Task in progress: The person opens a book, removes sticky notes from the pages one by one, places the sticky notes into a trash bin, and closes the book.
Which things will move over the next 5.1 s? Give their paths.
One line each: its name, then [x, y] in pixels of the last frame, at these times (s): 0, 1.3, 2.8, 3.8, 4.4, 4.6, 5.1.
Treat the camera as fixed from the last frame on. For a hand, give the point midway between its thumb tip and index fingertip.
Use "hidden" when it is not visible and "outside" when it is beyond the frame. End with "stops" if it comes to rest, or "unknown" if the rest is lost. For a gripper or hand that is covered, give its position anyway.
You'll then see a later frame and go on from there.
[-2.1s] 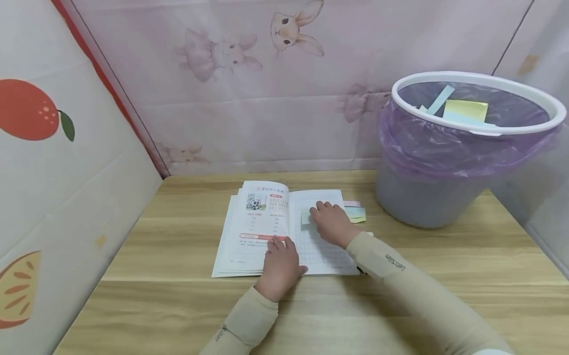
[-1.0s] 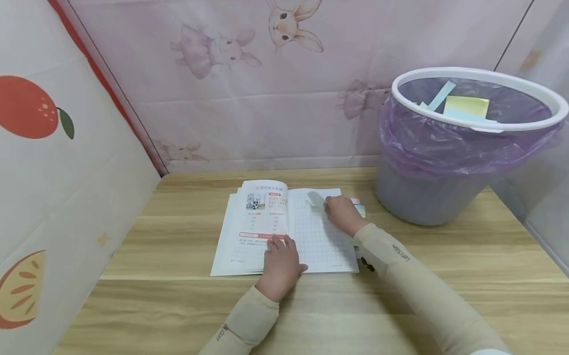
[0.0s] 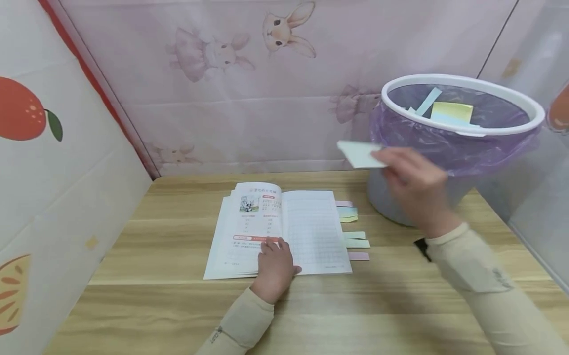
right hand: [375, 159] [374, 184] [344, 233] [462, 98] [451, 97] [390, 159] [342, 218]

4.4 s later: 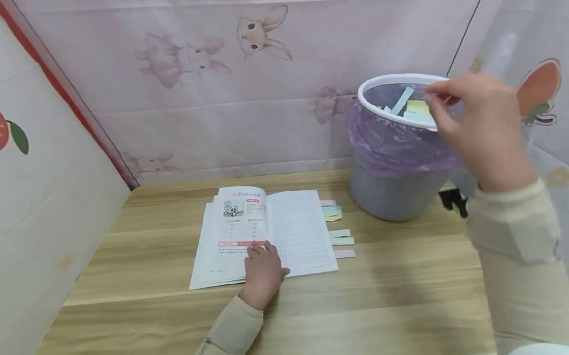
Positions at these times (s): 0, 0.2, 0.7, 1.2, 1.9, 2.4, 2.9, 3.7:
left hand: [274, 257] [274, 256] [274, 257] [274, 257] [272, 259] [296, 296] [282, 254] [274, 262]
right hand: [419, 99] [366, 160] [326, 217] [320, 208] [309, 218] [274, 227] [261, 241] [303, 236]

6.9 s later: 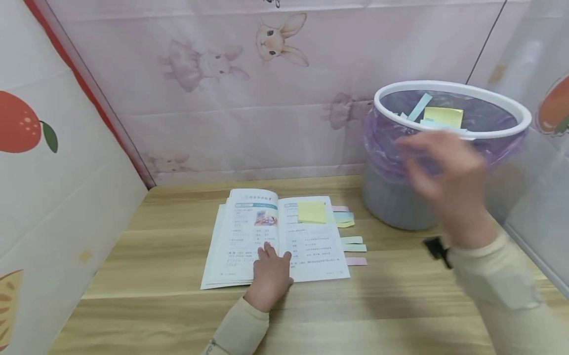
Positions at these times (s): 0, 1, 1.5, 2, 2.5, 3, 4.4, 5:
yellow square sticky note: [312, 212] [309, 206] [309, 197] [326, 177] [421, 76] hidden hidden hidden
right hand: [394, 148] [309, 207] [313, 201] [333, 182] [443, 87] [422, 125] [335, 219] [335, 215]

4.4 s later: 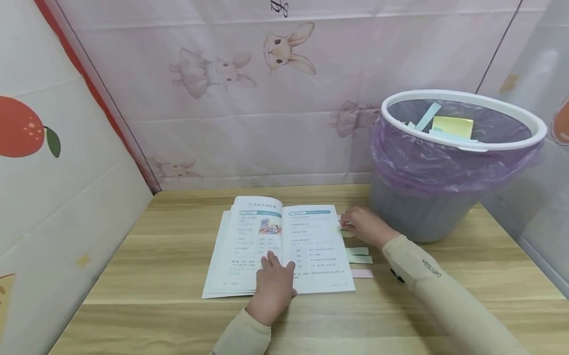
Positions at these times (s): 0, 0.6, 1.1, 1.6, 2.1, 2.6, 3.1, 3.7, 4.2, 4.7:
pale green sticky tab: [342, 225] [343, 224] [343, 211] hidden hidden hidden hidden hidden hidden hidden
left hand: [289, 277] [289, 278] [289, 278] [289, 277] [290, 276] [290, 275] [290, 275] [287, 278] [305, 309] [310, 270]
right hand: [340, 228] [340, 223] [345, 212] [469, 110] [383, 191] [341, 229] [337, 225] [325, 240] [300, 239] [286, 239]

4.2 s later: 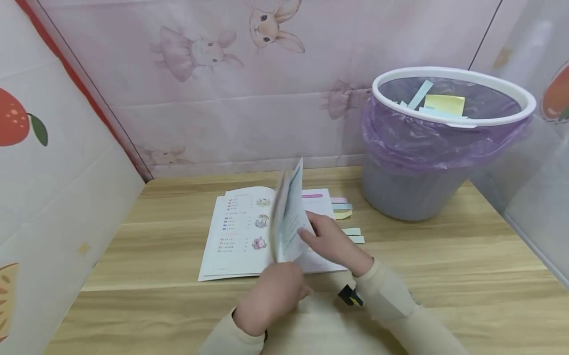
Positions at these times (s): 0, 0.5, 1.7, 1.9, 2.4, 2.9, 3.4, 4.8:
left hand: [299, 290] [303, 253] [274, 248] [275, 249] [275, 248] [275, 249] [271, 264] [301, 243]
right hand: [292, 223] [278, 224] unknown

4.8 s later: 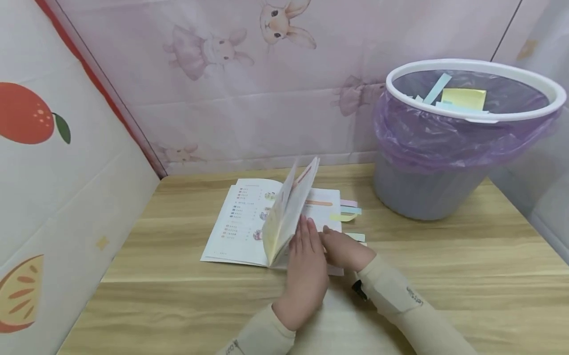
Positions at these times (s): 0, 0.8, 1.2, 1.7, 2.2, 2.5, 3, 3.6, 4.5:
yellow square sticky note: hidden [310, 242] [310, 242] [310, 242] [302, 234] [303, 230] [312, 225] [326, 215] [447, 84]
left hand: [311, 241] [274, 224] [272, 232] [273, 241] stops
right hand: [310, 246] [317, 247] [316, 246] [316, 246] [304, 239] [302, 230] [315, 225] [330, 212] [464, 87]

